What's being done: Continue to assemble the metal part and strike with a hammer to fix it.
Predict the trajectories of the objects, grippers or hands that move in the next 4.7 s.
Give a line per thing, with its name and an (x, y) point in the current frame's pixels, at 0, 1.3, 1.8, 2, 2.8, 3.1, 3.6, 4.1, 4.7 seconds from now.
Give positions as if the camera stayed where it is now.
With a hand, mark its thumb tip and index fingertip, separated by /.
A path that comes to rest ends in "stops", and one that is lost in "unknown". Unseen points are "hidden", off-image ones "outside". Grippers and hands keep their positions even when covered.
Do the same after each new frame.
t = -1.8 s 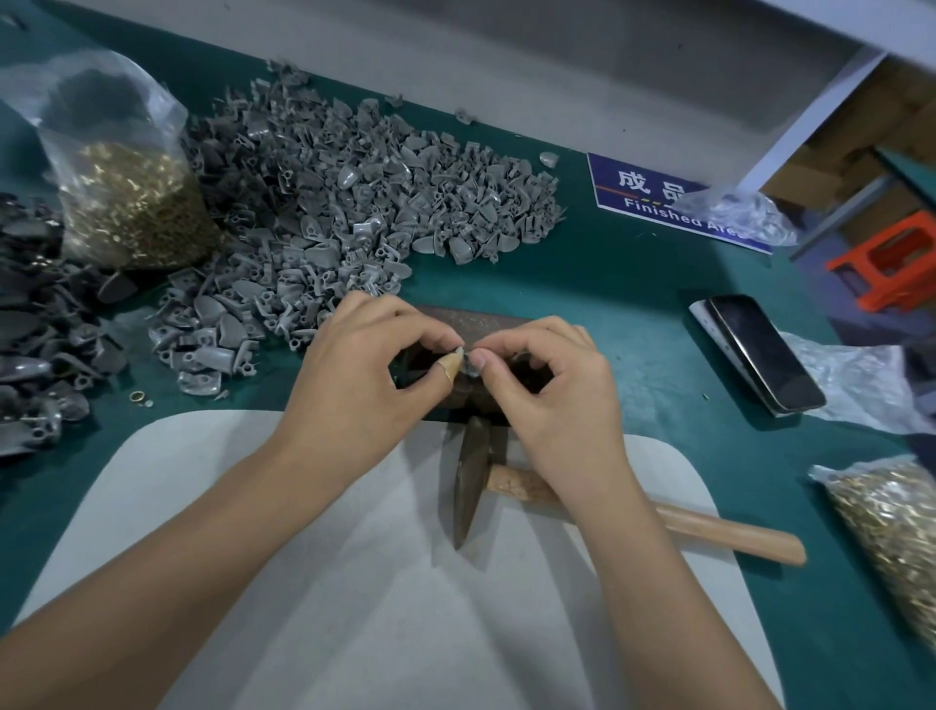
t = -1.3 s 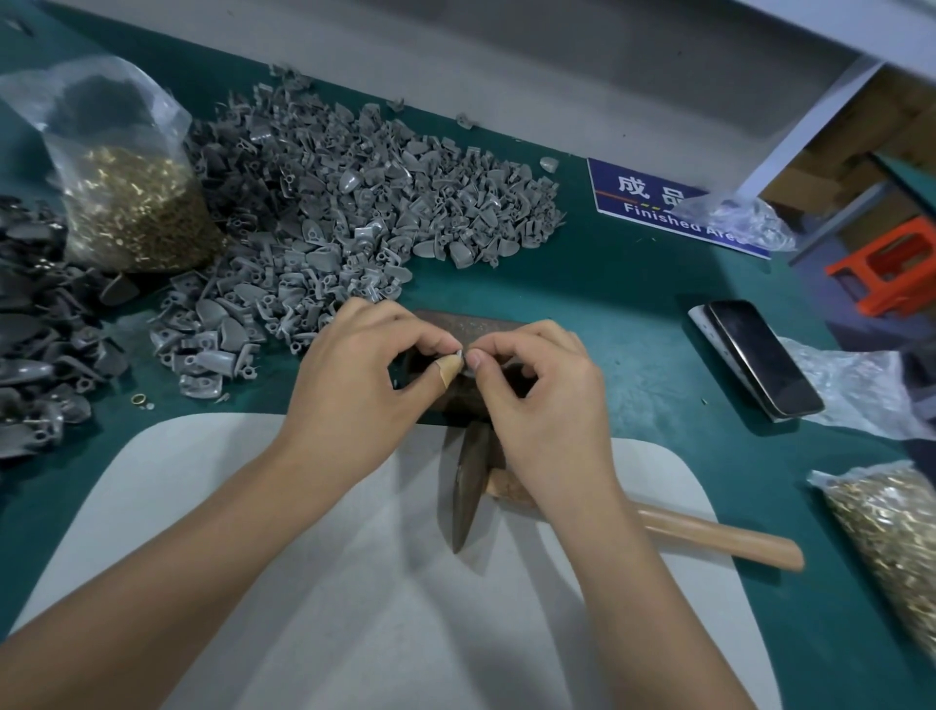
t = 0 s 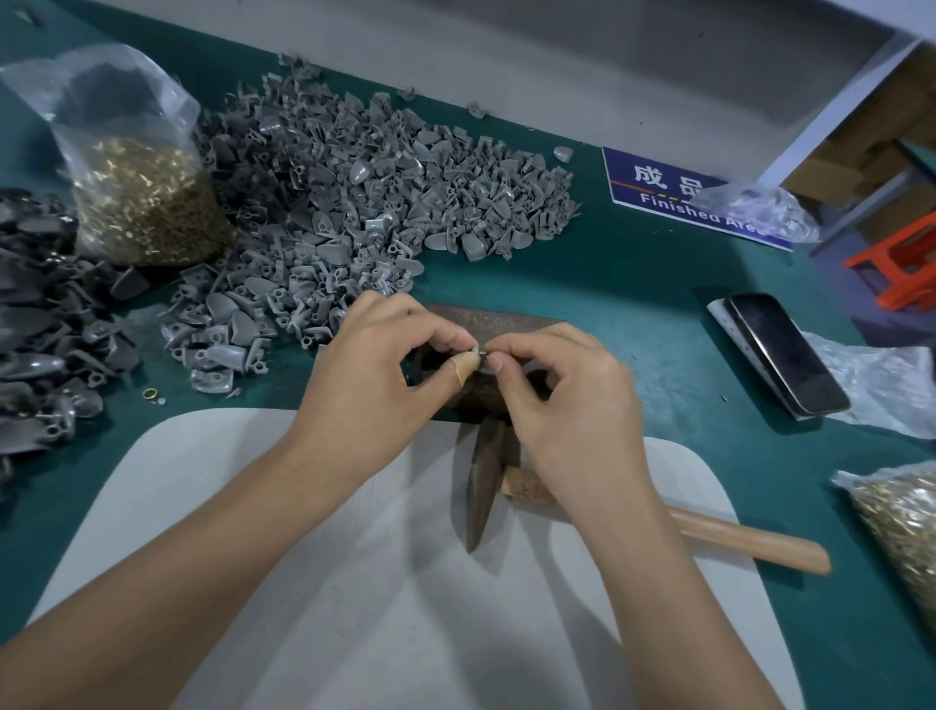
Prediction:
hammer with wooden handle: (585, 501) (585, 501) (585, 501) (585, 501) (607, 515) (638, 468) (603, 361) (577, 377) (607, 351)
right hand: (496, 358)/(483, 353) (493, 348)/(481, 357) (492, 355)/(489, 360) (491, 355)/(488, 356) (545, 518)/(547, 475) (635, 476)/(610, 460) (606, 347)/(564, 362) (587, 369)/(549, 386) (611, 355)/(570, 358)

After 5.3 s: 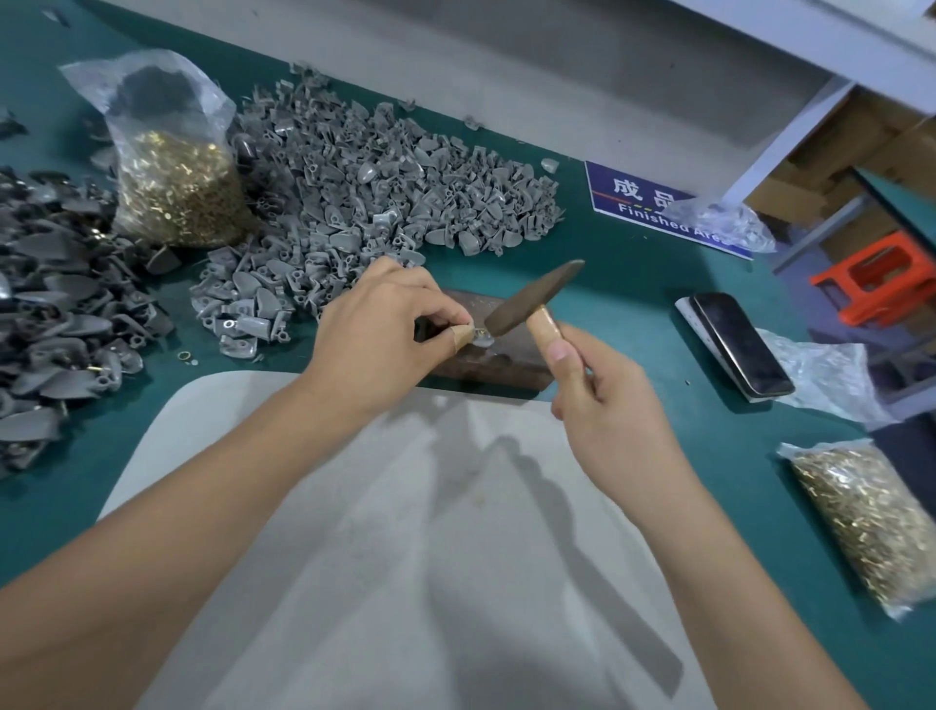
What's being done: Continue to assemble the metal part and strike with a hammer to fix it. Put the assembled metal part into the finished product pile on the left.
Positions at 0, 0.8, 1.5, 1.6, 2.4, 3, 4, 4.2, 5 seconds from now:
hammer with wooden handle: (556, 344) (560, 337) (558, 329) (576, 310) (559, 334) (546, 341) (677, 579) (683, 600) (722, 588)
small gray metal clip: (483, 337) (482, 338) (483, 337) (483, 337) (479, 337) (478, 336) (496, 352) stops
right hand: (567, 338)/(531, 334) (570, 334)/(537, 344) (568, 330)/(541, 353) (581, 318)/(550, 331) (565, 331)/(542, 356) (560, 336)/(539, 352) (628, 530)/(625, 510) (593, 513)/(597, 479) (523, 460)/(528, 465)

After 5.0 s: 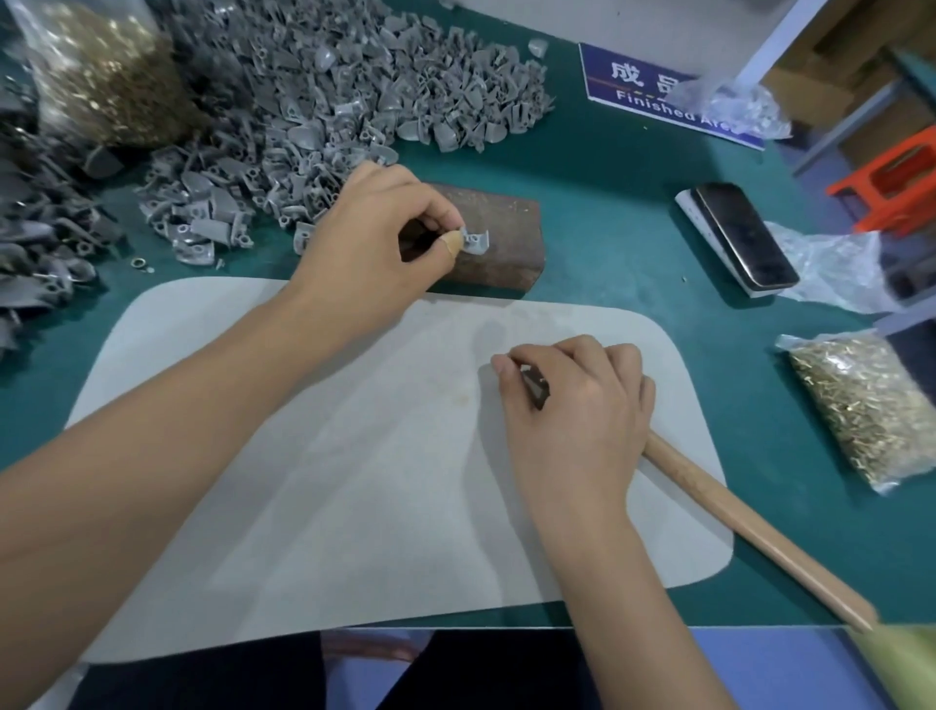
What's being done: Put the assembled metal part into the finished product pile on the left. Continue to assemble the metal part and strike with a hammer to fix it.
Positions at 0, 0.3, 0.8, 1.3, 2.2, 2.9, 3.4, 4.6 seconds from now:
hammer with wooden handle: (673, 463) (673, 463) (673, 463) (673, 463) (673, 463) (673, 463) (673, 463) (687, 444)
small gray metal clip: (475, 242) (474, 243) (467, 233) stops
left hand: (458, 231)/(455, 232) (457, 234)/(454, 235) (450, 226)/(446, 220) (442, 223)/(442, 215) (450, 221)/(450, 217) (455, 219)/(455, 213) (459, 216)/(457, 214) (451, 220)/(449, 217)
right hand: (507, 357)/(514, 363) (518, 354)/(515, 364) (504, 188)/(491, 171) (472, 212)/(463, 205) (472, 221)/(459, 217) (472, 216)/(449, 218) (473, 212)/(455, 221) (617, 415)/(619, 399)

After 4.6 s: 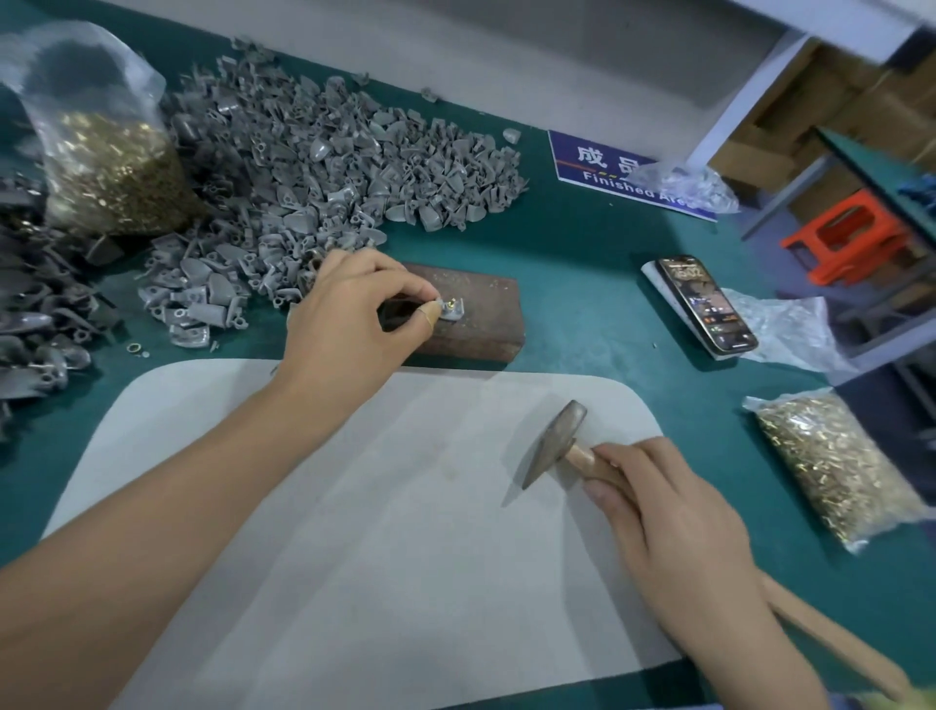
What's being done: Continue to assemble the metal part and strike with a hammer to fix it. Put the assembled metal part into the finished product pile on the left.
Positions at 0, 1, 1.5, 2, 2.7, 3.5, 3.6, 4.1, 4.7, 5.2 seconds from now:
hammer with wooden handle: (665, 515) (535, 266) (509, 299) (530, 284) (608, 417) (543, 434) stops
small gray metal clip: (452, 309) (453, 309) (449, 311) (453, 310) (456, 310) (49, 370) outside outside hidden hidden
left hand: (437, 301)/(434, 298) (439, 303)/(437, 301) (440, 300)/(436, 300) (440, 299)/(437, 301) (444, 297)/(440, 298) (19, 366)/(22, 376) outside outside (88, 501)/(98, 496) (147, 428)/(165, 430)
right hand: (598, 484)/(600, 466) (539, 249)/(515, 244) (508, 292)/(490, 274) (535, 275)/(519, 261) (577, 376)/(571, 339) (70, 373)/(34, 344) outside outside (216, 415)/(193, 418) (227, 446)/(202, 439)

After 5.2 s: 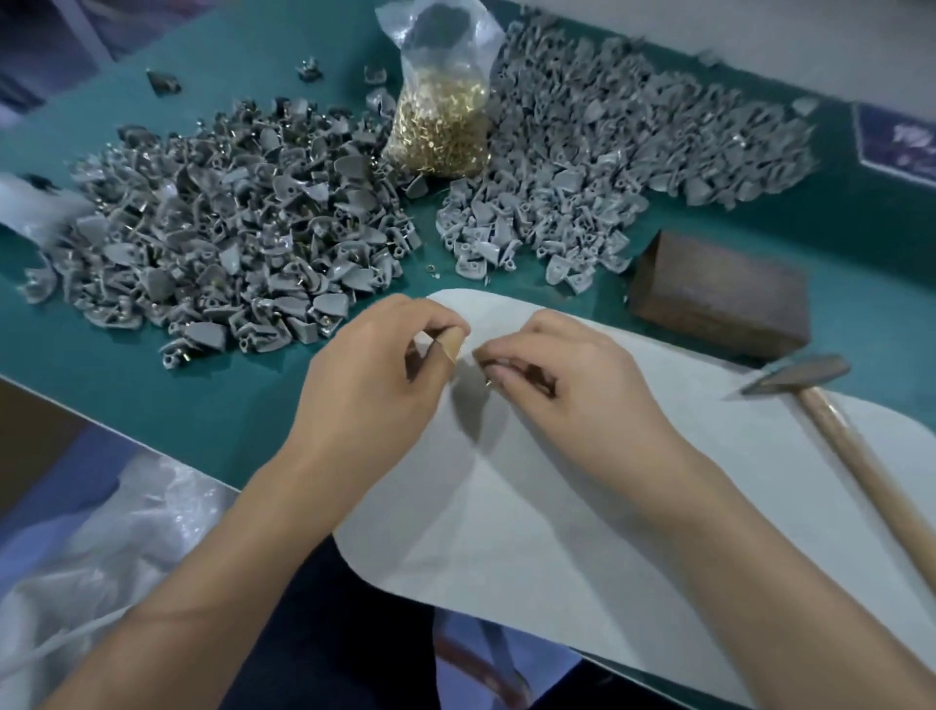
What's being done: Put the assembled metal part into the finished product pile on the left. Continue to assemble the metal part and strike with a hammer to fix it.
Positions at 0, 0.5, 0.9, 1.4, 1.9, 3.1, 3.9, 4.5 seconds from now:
small gray metal clip: hidden hidden hidden (512, 269) (677, 259) (707, 275) stops
tiny brass pin: (484, 366) (555, 314) hidden hidden hidden (709, 269) (710, 271) (720, 268)
left hand: (452, 333)/(464, 338) (454, 252)/(457, 233) (448, 253)/(463, 245) (498, 257)/(500, 254) (661, 248)/(664, 241) (703, 268)/(705, 262) stops
right hand: (496, 366)/(480, 355) (567, 324)/(560, 320) (629, 291)/(607, 276) (603, 302)/(596, 283) (864, 216)/(868, 205) (719, 266)/(710, 265) (719, 269)/(712, 268) (727, 266)/(721, 280)

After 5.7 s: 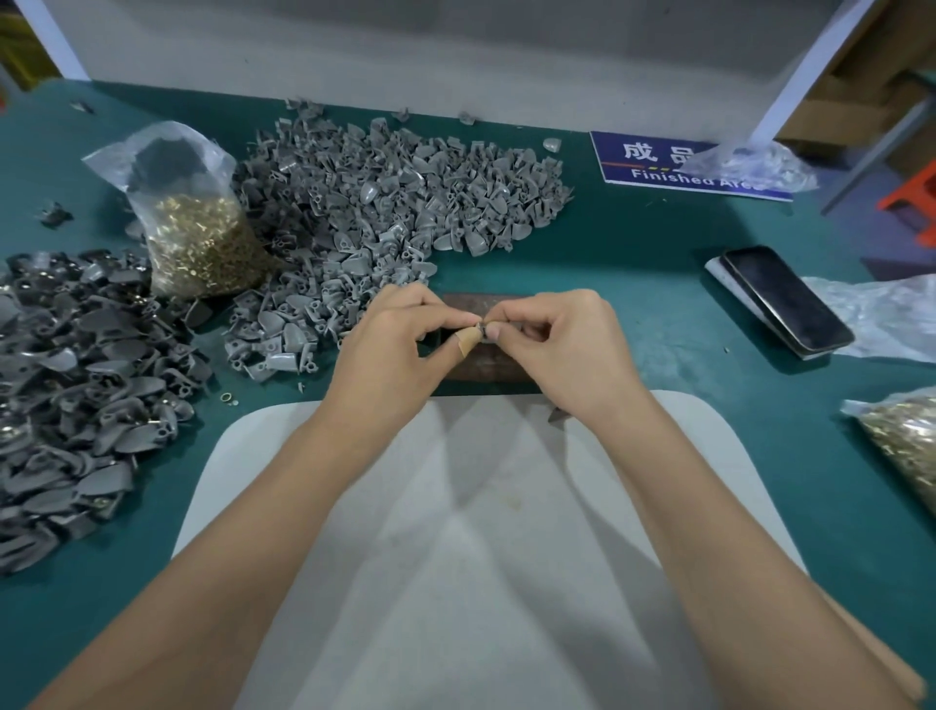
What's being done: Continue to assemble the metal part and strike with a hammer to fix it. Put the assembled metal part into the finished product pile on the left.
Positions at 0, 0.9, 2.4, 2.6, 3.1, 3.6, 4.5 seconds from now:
hammer with wooden handle: (841, 618) (841, 618) (562, 295) (570, 310) (558, 312) (624, 478) (588, 498)
small gray metal clip: (484, 334) (483, 331) (494, 332) (492, 332) (492, 332) (493, 335) (225, 303)
left hand: (481, 328)/(482, 316) (476, 328)/(478, 318) (479, 323)/(480, 322) (481, 324)/(480, 324) (477, 325)/(482, 322) (481, 325)/(481, 321) (202, 308)/(202, 298)
right hand: (492, 323)/(483, 331) (498, 320)/(489, 335) (579, 306)/(550, 280) (591, 307)/(565, 294) (576, 317)/(553, 292) (568, 458)/(567, 431) (241, 301)/(233, 295)

